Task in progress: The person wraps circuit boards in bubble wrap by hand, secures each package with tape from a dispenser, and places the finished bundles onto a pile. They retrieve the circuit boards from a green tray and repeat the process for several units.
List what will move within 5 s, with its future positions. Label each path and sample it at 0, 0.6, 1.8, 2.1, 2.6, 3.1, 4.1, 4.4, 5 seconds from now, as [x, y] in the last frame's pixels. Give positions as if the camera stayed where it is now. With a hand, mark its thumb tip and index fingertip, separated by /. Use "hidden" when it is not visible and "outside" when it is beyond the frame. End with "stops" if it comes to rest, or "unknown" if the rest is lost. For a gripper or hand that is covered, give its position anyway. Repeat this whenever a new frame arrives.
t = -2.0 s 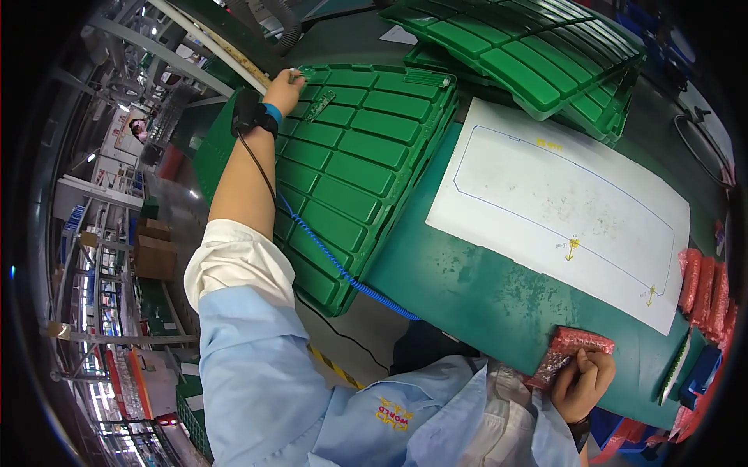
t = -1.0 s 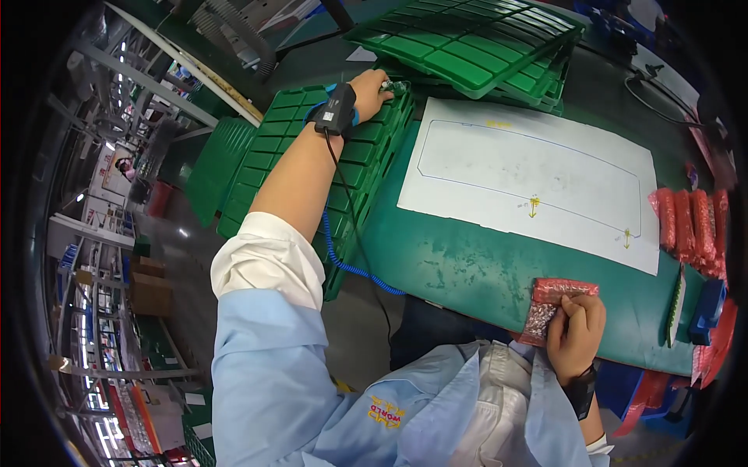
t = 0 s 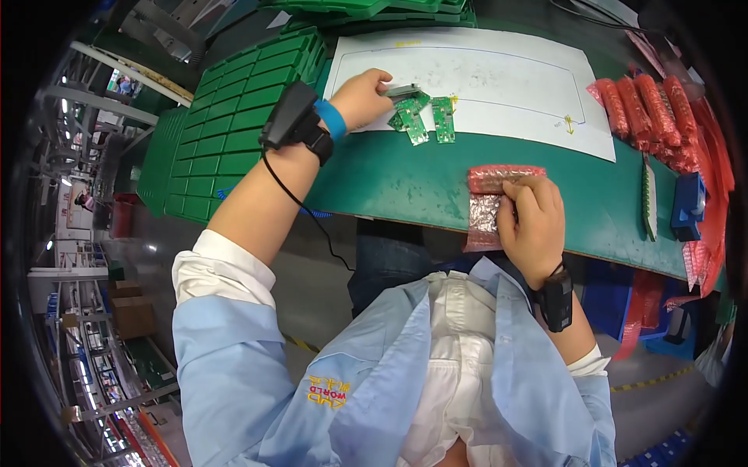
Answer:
pink bubble wrap roll: [500, 187] [502, 185] [512, 178] [511, 184] [509, 186] [512, 186] [503, 179] [503, 179] [514, 176]
green circuit board: [402, 90] [373, 72] [580, 159] [518, 161] [516, 166] [507, 165] hidden hidden hidden
left hand: [403, 92]/[388, 84] [367, 73]/[365, 71] [488, 202]/[501, 176] [489, 202]/[500, 178] [487, 200]/[501, 180] [489, 202]/[501, 178] [485, 218]/[486, 205] [485, 219]/[487, 205] [506, 225]/[504, 198]
right hand: [510, 199]/[510, 189] [512, 195]/[511, 186] [599, 159]/[594, 151] [537, 159]/[542, 151] [528, 166]/[543, 156] [517, 167]/[525, 148] [517, 188]/[518, 174] [519, 185]/[520, 176] [544, 115]/[539, 102]

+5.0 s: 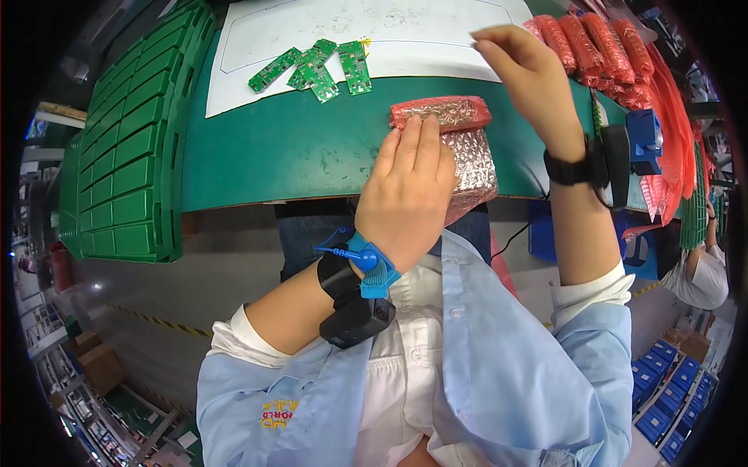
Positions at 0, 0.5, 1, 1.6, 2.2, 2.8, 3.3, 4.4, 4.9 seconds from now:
green circuit board: [355, 68] [358, 63] [421, 110] [435, 111] [426, 110] [433, 114] [431, 135] hidden hidden
left hand: [445, 178]/[438, 147] [447, 181]/[439, 151] [451, 182]/[439, 151] [449, 186]/[438, 150] [448, 189]/[438, 148] [455, 188]/[446, 154] [443, 198]/[437, 161] [438, 184]/[432, 171] [441, 185]/[432, 170]
right hand: [476, 50]/[468, 36] [358, 59]/[353, 32] [452, 103]/[427, 76] [464, 124]/[429, 85] [449, 120]/[426, 88] [456, 127]/[432, 94] [456, 126]/[436, 102] [465, 44]/[446, 24] [343, 66]/[315, 57]

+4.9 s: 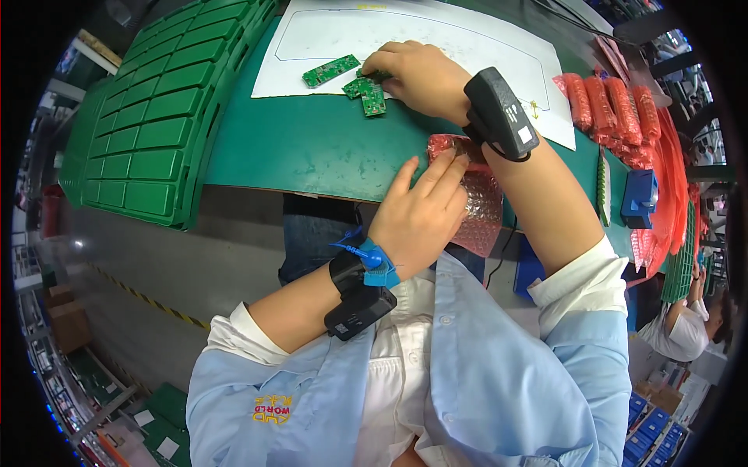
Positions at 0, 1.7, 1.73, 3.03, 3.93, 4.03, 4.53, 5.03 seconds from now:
pink bubble wrap roll: [470, 158] [469, 165] [470, 165] [463, 160] [452, 153] [459, 157] stops
green circuit board: [365, 82] [466, 145] [466, 145] [464, 176] hidden hidden hidden hidden
green circuit board: [373, 99] [373, 99] [373, 99] [373, 99] [373, 99] [373, 99] [388, 110] [450, 121]
left hand: [459, 210]/[453, 195] [451, 211]/[450, 195] [451, 211]/[451, 195] [445, 213]/[454, 194] [440, 205]/[442, 188] [440, 204]/[441, 189] [444, 203]/[443, 187] [446, 204]/[445, 187]
right hand: [391, 83]/[366, 68] [488, 142]/[487, 134] [488, 141]/[486, 133] [481, 173]/[469, 143] [471, 166]/[469, 154] [480, 130]/[472, 117] [403, 100]/[390, 83] [460, 132]/[466, 117]

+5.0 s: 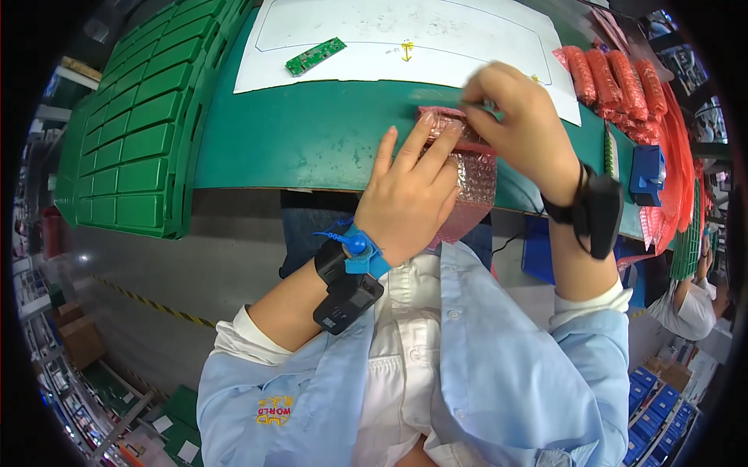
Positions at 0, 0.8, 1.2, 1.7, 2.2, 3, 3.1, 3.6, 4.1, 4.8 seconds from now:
pink bubble wrap roll: [462, 134] [463, 145] [460, 148] [458, 146] [453, 137] [450, 135] [451, 136] [466, 144] [452, 144] [462, 154]
green circuit board: [450, 100] [464, 126] [457, 130] [459, 133] [452, 156] hidden hidden hidden hidden hidden
green circuit board: [316, 56] [316, 56] [316, 56] [316, 56] [316, 56] [316, 56] [316, 56] [316, 56] [317, 53] [457, 138]
left hand: [450, 188]/[448, 170] [445, 191]/[444, 172] [444, 189]/[450, 169] [440, 191]/[449, 166] [435, 201]/[442, 173] [426, 193]/[433, 173] [427, 194]/[434, 178] [440, 161]/[445, 138] [320, 54]/[309, 36] [446, 125]/[439, 117]
right hand: [460, 111]/[466, 95] [490, 151]/[489, 142] [479, 159]/[483, 146] [465, 141]/[454, 103] [468, 160]/[461, 131] [471, 174]/[465, 158] [477, 164]/[474, 139] [480, 156]/[477, 120] [485, 145]/[476, 121] [477, 146]/[474, 120]

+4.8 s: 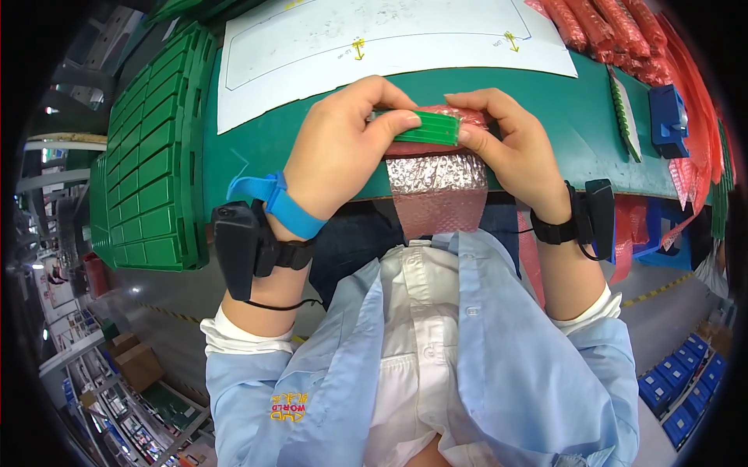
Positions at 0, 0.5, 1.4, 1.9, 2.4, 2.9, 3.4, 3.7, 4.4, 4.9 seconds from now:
pink bubble wrap roll: [442, 140] [450, 139] [439, 147] [443, 152] [430, 130] [412, 116] [416, 118] [407, 112] [407, 100] [413, 119]
green circuit board: [421, 127] [432, 125] [428, 131] [428, 143] [422, 154] hidden hidden hidden hidden hidden
left hand: [411, 115]/[405, 108] [423, 115]/[416, 106] [416, 112]/[417, 104] [424, 148]/[418, 135] [414, 156]/[397, 102] [400, 146]/[390, 89] [395, 136]/[401, 107] [395, 132]/[398, 93] [405, 183]/[404, 151] [391, 144]/[388, 110]
right hand: [455, 128]/[448, 100] [458, 132]/[448, 100] [453, 137]/[437, 103] [459, 135]/[438, 103] [456, 144]/[435, 111] [439, 125]/[418, 93] [444, 131]/[423, 95] [435, 124]/[420, 86] [432, 115]/[412, 73] [426, 127]/[418, 81]

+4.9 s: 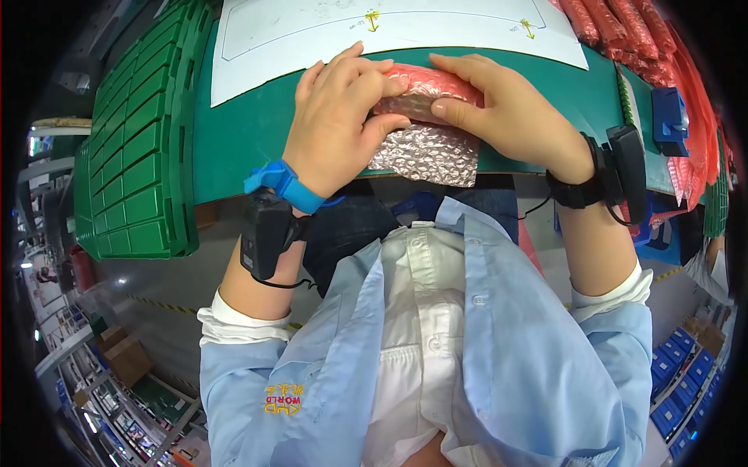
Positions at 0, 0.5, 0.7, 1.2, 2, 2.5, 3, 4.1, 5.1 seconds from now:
pink bubble wrap roll: [425, 96] [411, 107] [411, 108] [413, 108] [418, 111] [418, 114] [450, 83] [415, 137] [411, 161]
left hand: [401, 121]/[401, 85] [399, 155]/[381, 110] [410, 126]/[383, 74] [398, 119]/[373, 83] [398, 117]/[375, 94] [411, 137]/[377, 86] [420, 131]/[399, 102] [405, 161]/[411, 115] [400, 188]/[396, 142]
right hand: [439, 104]/[432, 58] [440, 125]/[421, 85] [437, 134]/[420, 90] [430, 131]/[415, 72] [433, 137]/[427, 81] [437, 135]/[428, 83] [443, 116]/[455, 72] [445, 171]/[435, 134] [462, 166]/[469, 153]

